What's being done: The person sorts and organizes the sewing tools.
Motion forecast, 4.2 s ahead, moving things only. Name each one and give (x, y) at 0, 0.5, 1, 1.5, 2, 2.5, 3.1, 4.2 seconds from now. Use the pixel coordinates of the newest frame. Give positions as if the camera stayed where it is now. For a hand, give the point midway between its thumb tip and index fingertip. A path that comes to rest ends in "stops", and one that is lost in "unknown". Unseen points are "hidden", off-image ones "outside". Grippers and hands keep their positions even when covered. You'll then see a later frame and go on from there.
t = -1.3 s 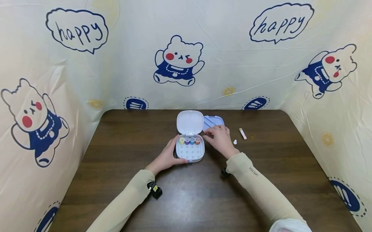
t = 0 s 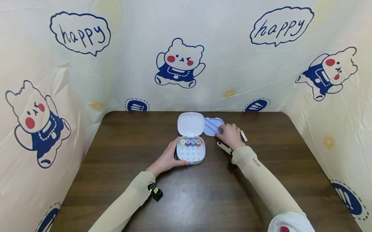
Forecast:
lavender divided tray: (214, 126) (214, 126) (214, 126) (215, 127) (216, 128) (217, 129) (218, 132) (219, 139)
right hand: (212, 131) (213, 130) (213, 130) (214, 130) (215, 132) (217, 134) (218, 137) (220, 143)

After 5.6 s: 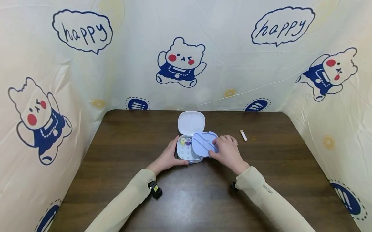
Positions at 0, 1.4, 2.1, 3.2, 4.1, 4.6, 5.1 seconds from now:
lavender divided tray: (206, 144) (191, 147) stops
right hand: (206, 149) (192, 152) (191, 151) (191, 152) (191, 152) (198, 149) (210, 148)

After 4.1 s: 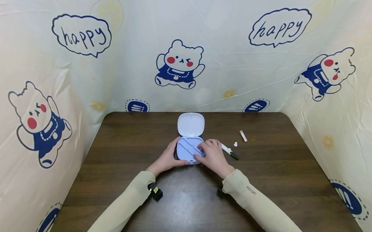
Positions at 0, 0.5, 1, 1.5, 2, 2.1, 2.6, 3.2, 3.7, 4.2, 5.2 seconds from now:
right hand: (191, 153) (198, 150) (209, 149) (221, 149) (232, 148) (234, 147) (242, 144) (250, 139) stops

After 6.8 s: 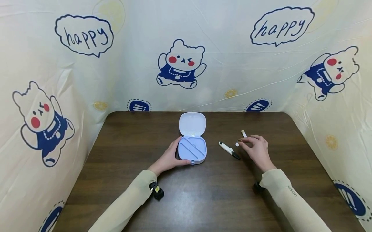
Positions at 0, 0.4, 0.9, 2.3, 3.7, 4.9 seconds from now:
gold thimble ring: (240, 141) (234, 141) (228, 142) (209, 145) (197, 148) (190, 154)
right hand: (235, 143) (229, 143) (223, 143) (203, 147) (190, 150) (184, 156)

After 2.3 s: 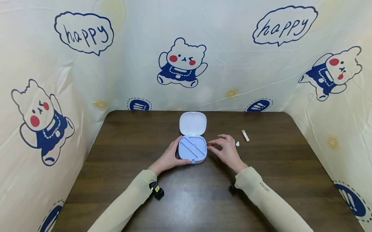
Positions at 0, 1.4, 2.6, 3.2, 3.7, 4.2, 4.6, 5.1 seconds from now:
gold thimble ring: (209, 145) (197, 148) (190, 154) stops
right hand: (203, 146) (191, 149) (184, 155) (185, 154) (189, 152) (197, 150) (205, 149) (220, 147)

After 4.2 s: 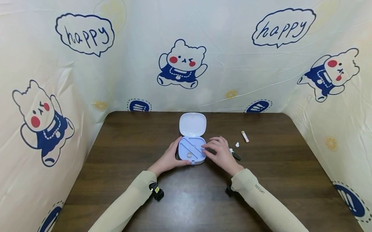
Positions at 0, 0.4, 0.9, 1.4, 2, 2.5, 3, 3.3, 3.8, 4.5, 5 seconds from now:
pale pink needle tube: (245, 137) (245, 137) (245, 137) (245, 137) (245, 137) (245, 136) (245, 136) (244, 136) (245, 138) (241, 138) (234, 138)
right hand: (197, 151) (205, 150) (220, 148) (234, 145) (244, 140) (243, 140) (243, 141) (243, 140) (244, 141) (240, 142) (234, 142)

